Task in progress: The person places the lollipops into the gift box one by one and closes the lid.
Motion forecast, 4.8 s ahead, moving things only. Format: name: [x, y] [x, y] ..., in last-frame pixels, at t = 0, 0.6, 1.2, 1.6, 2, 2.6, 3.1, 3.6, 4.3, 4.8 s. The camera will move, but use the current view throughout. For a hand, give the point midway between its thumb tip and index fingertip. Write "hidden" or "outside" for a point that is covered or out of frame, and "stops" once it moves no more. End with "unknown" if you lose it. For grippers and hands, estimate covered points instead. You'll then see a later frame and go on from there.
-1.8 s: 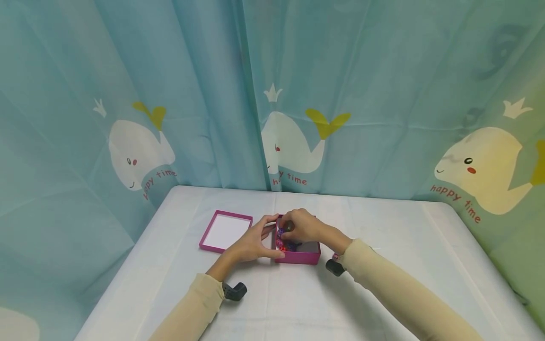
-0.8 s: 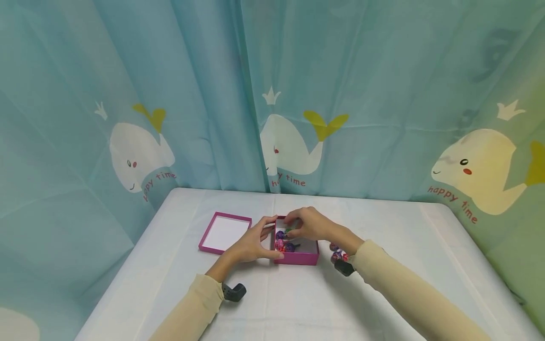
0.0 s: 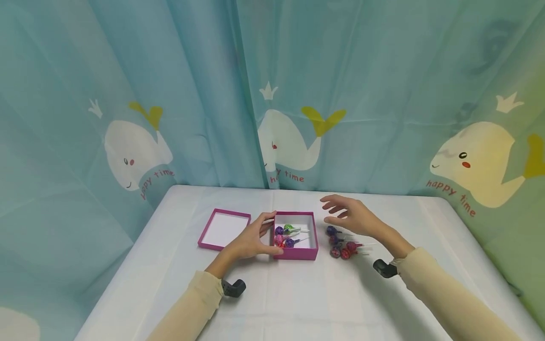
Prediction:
pink lollipop: [352, 246] [352, 246] [351, 246] [351, 244] [347, 225] [312, 211] [291, 221] [286, 230] [285, 235] [285, 235]
right hand: [323, 213] [345, 240] [351, 249] [351, 249] [346, 229] [312, 214] [290, 223] [285, 232] [284, 237] [284, 237]

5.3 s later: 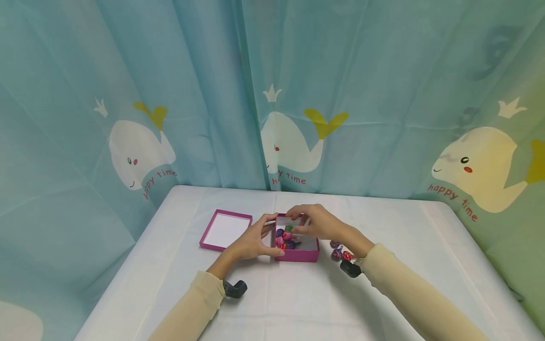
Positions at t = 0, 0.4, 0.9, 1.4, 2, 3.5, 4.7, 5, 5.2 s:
purple lollipop: [331, 233] [331, 233] [331, 233] [331, 233] [331, 233] [295, 222] [289, 242] stops
right hand: [289, 225] [313, 216] [331, 225] [332, 232] [332, 234] [294, 222] [288, 244] stops

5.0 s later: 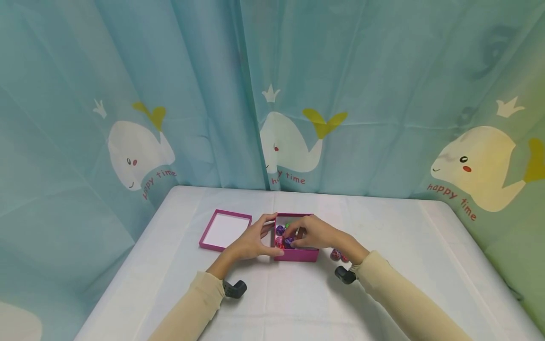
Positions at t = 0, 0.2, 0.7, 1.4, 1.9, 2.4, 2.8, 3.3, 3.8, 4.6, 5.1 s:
purple lollipop: [335, 242] [335, 242] [335, 242] [335, 242] [335, 242] [335, 242] [333, 242] [334, 240] [327, 220] [290, 225] [285, 234]
right hand: [288, 244] [289, 244] [289, 242] [315, 223] [336, 234] [336, 240] [335, 243] [336, 241] [328, 223] [292, 227] [285, 237]

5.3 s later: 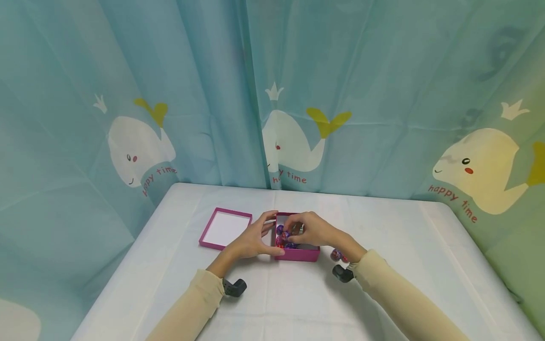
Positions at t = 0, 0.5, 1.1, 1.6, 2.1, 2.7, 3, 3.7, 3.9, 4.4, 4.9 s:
right hand: [287, 238] [288, 242] [288, 242] [297, 228] [320, 229] [337, 238] [342, 246] [347, 258] [347, 259] [347, 258] [349, 253]

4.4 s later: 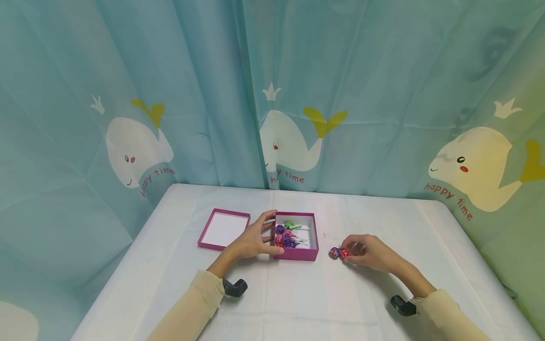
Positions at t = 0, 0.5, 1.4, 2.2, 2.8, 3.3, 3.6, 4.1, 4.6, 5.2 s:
red lollipop: [344, 254] [346, 248] [315, 220] [286, 225] [285, 229] stops
right hand: [345, 257] [347, 251] [314, 223] [286, 227] [283, 232] [283, 232] [284, 232] [283, 229] [297, 222] [324, 227]

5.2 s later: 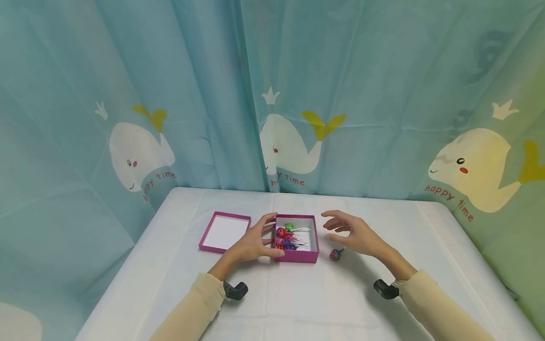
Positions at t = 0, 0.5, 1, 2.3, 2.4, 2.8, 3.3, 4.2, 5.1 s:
purple and pink lollipop: [335, 255] [335, 255] [334, 255] [334, 236] [331, 229] [306, 217] [292, 226] [290, 234] [291, 235]
right hand: [324, 228] [329, 246] [333, 257] [334, 239] [331, 232] [306, 220] [291, 229] [290, 237] [288, 233]

